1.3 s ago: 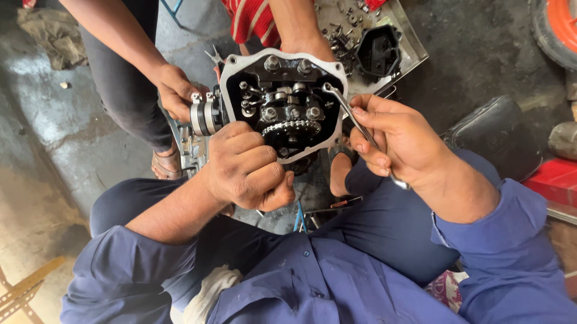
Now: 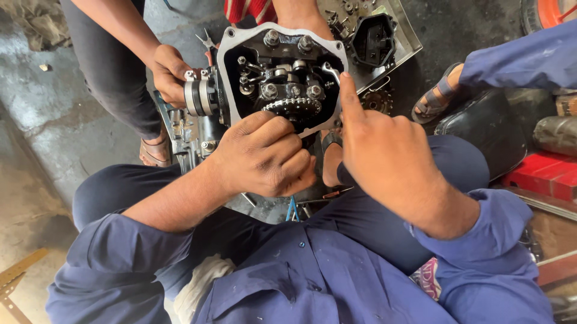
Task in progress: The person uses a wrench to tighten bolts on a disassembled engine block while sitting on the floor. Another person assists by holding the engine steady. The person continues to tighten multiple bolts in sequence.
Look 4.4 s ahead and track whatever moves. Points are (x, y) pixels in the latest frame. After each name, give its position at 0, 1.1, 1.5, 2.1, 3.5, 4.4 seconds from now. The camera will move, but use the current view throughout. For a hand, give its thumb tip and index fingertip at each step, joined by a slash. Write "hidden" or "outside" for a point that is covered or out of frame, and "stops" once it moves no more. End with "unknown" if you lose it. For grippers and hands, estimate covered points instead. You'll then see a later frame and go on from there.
silver ring wrench: (335, 76) (360, 51) (343, 73) (334, 66) (327, 65) hidden
left hand: (312, 157)/(289, 158) (306, 162)/(287, 159) (307, 163)/(290, 158) (310, 161)/(271, 162) (321, 57)/(341, 55) (341, 58)/(344, 51)
right hand: (352, 132)/(350, 75) (377, 89)/(368, 45) (359, 122)/(358, 69) (374, 104)/(343, 52) (367, 104)/(340, 54) (365, 110)/(343, 60)

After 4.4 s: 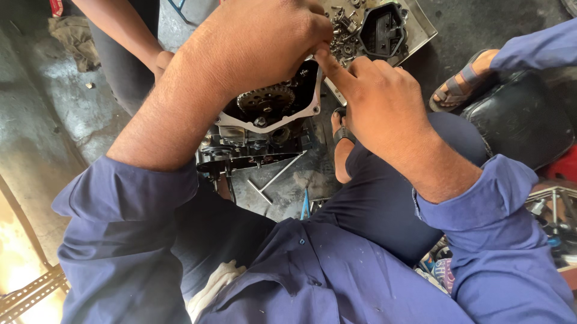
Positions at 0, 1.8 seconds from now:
left hand: (314, 45)/(316, 39) (310, 57)/(311, 30)

